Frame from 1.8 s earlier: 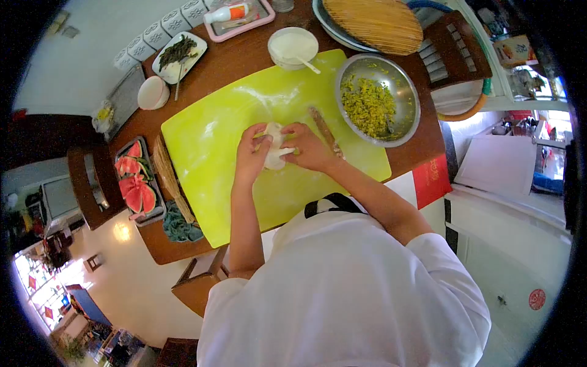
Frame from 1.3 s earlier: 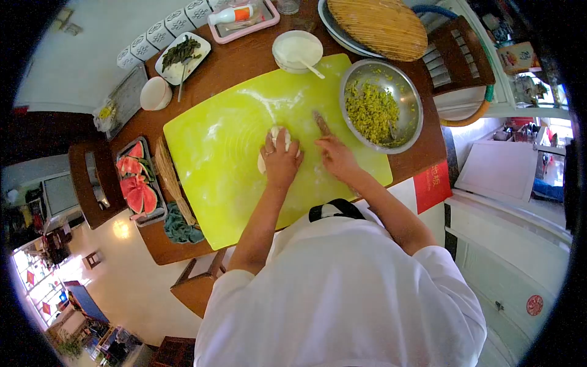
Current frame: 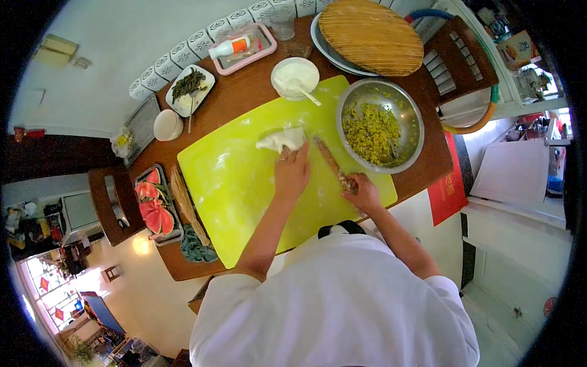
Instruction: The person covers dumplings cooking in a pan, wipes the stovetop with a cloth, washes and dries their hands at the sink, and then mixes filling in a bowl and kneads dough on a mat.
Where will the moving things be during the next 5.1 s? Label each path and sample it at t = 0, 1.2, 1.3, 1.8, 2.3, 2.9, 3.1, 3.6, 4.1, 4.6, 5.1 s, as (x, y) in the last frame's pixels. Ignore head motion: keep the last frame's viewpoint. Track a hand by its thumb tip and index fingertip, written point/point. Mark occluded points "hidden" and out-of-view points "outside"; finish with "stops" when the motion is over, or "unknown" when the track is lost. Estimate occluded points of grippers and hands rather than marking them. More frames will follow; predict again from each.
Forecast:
lump of white dough: (282, 140) (246, 129) (244, 130) (233, 162) (233, 158) (222, 192) (217, 181) (299, 160) (300, 143) (313, 170) (325, 172)
wooden rolling pin: (336, 169) (335, 169) (335, 169) (335, 172) (336, 172) (337, 173) (341, 173) (368, 185) stops
left hand: (308, 164)/(302, 141) (257, 123)/(246, 120) (254, 116)/(244, 117) (234, 179)/(229, 168) (231, 149)/(222, 148) (220, 185)/(211, 185) (212, 172)/(206, 176) (317, 177)/(316, 164) (335, 144)/(330, 136) (333, 195)/(332, 187) (340, 177)/(333, 162)
right hand: (343, 194)/(350, 178) (345, 194)/(351, 179) (345, 194)/(351, 179) (344, 194)/(349, 178) (345, 193)/(350, 178) (346, 193)/(350, 178) (350, 190)/(353, 180) (377, 202)/(379, 193) stops

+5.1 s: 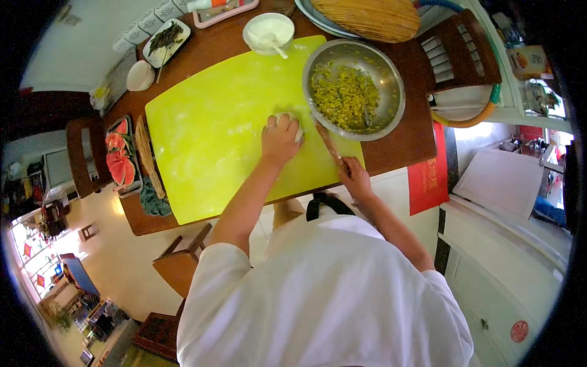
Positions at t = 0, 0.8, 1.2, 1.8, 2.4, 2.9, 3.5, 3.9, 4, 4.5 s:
lump of white dough: (288, 131) (278, 161) (279, 149) (282, 156) stops
wooden rolling pin: (333, 153) (331, 158) (338, 154) (428, 95) (444, 99) (396, 28) hidden hidden hidden hidden
round bamboo lid: (367, 11) (367, 11) (367, 11) (367, 11) (359, 6) outside outside outside stops
left hand: (302, 137)/(295, 120) (293, 170)/(282, 155) (297, 150)/(289, 140) (326, 99)/(316, 82) (332, 4)/(305, 3) outside outside (314, 5)/(312, 6) (314, 6)/(312, 7) (297, 5)/(296, 4)
right hand: (341, 172)/(344, 161) (345, 178)/(347, 168) (350, 183)/(353, 167) (425, 113)/(426, 103) (446, 120)/(448, 111) (410, 49)/(409, 37) (368, 14)/(371, 0) (415, 77)/(417, 73) (407, 93)/(407, 90) (389, 115)/(389, 111)

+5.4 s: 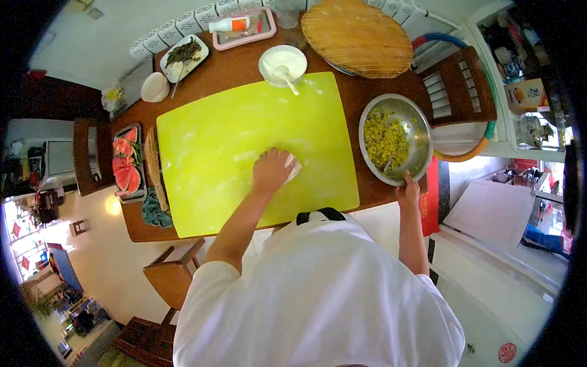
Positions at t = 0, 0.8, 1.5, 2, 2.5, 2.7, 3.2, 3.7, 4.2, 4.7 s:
lump of white dough: (287, 167) (264, 95) (259, 91) (311, 91) (314, 83) (314, 85) (296, 122) stops
round bamboo lid: (357, 38) (357, 38) (357, 38) (357, 38) (357, 38) (357, 38) (357, 38) (357, 38) (363, 28) (368, 5)
white flour bowl with spoon: (283, 66) (283, 66) (296, 72) (333, 146) (341, 145) (349, 144) (386, 133) (389, 142) (403, 126) (365, 51)
left hand: (293, 165)/(285, 156) (270, 103)/(262, 93) (263, 89)/(250, 84) (314, 102)/(314, 89) (320, 83)/(314, 75) (312, 94)/(312, 85) (328, 101)/(322, 93) (325, 85)/(315, 78) (340, 29)/(338, 31) outside
right hand: (407, 170)/(406, 169) (319, 99)/(319, 92) (313, 91)/(315, 84) (345, 169)/(345, 153) (353, 170)/(353, 152) (360, 171)/(360, 153) (391, 159)/(390, 145) (393, 169)/(393, 154) (407, 152)/(407, 136) (379, 68)/(374, 69)

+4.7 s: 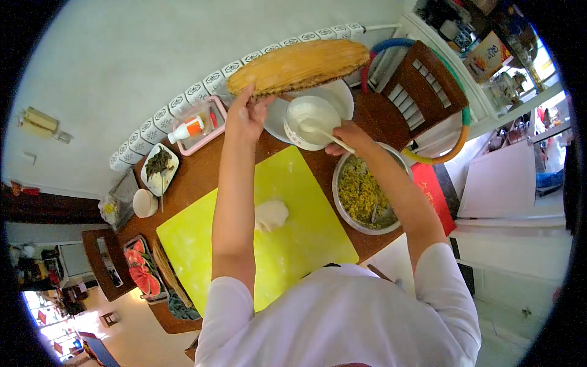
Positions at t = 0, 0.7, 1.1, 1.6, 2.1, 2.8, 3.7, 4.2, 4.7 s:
lump of white dough: (270, 217) (270, 217) (270, 217) (252, 227) (219, 243) (181, 265) (201, 278) (281, 277) (282, 250)
round bamboo lid: (298, 67) (304, 90) (303, 97) (304, 114) stops
white flour bowl with spoon: (311, 123) (301, 131) hidden hidden hidden hidden hidden hidden hidden
left hand: (249, 85)/(254, 85) (269, 108)/(270, 110) (276, 121)/(276, 121) (283, 208)/(271, 196) (229, 229)/(219, 225) (179, 257)/(175, 262) (199, 268)/(196, 272) (296, 277)/(289, 272) (299, 239)/(290, 238)
right hand: (331, 131)/(328, 131) (306, 112)/(309, 99) (346, 146)/(350, 128) (317, 235)/(309, 224) (312, 236)/(305, 224) (309, 238)/(302, 226) (312, 237)/(306, 224) (314, 236)/(308, 223) (316, 234)/(313, 222)

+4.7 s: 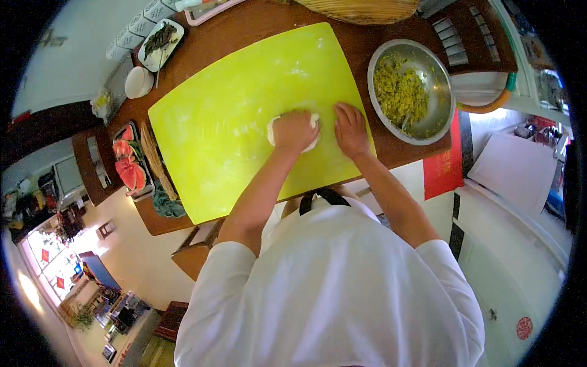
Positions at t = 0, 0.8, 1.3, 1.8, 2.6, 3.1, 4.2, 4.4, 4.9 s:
lump of white dough: (293, 131) (298, 55) (253, 104) (265, 101) (321, 30) (269, 66) (233, 120) (172, 133) (180, 121)
left hand: (316, 124)/(304, 121) (317, 58)/(305, 54) (265, 127)/(259, 114) (274, 110)/(262, 97) (332, 46)/(324, 31) (285, 82)/(284, 70) (241, 102)/(233, 103) (182, 118)/(174, 122) (182, 107)/(177, 114)

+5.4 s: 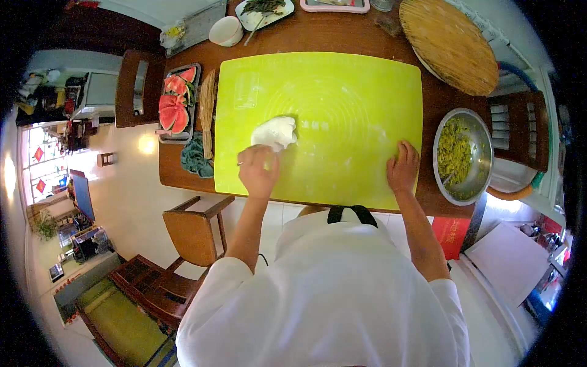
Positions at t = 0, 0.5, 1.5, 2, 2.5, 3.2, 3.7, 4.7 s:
lump of white dough: (274, 134) (280, 121) (310, 142) (327, 162) (339, 154) (377, 130) (331, 145) (289, 139)
left hand: (275, 153)/(267, 142) (295, 118)/(285, 114) (323, 132)/(312, 127) (316, 165)/(323, 150) (368, 165)/(360, 153) (397, 137)/(395, 126) (326, 137)/(315, 130) (301, 141)/(295, 136)

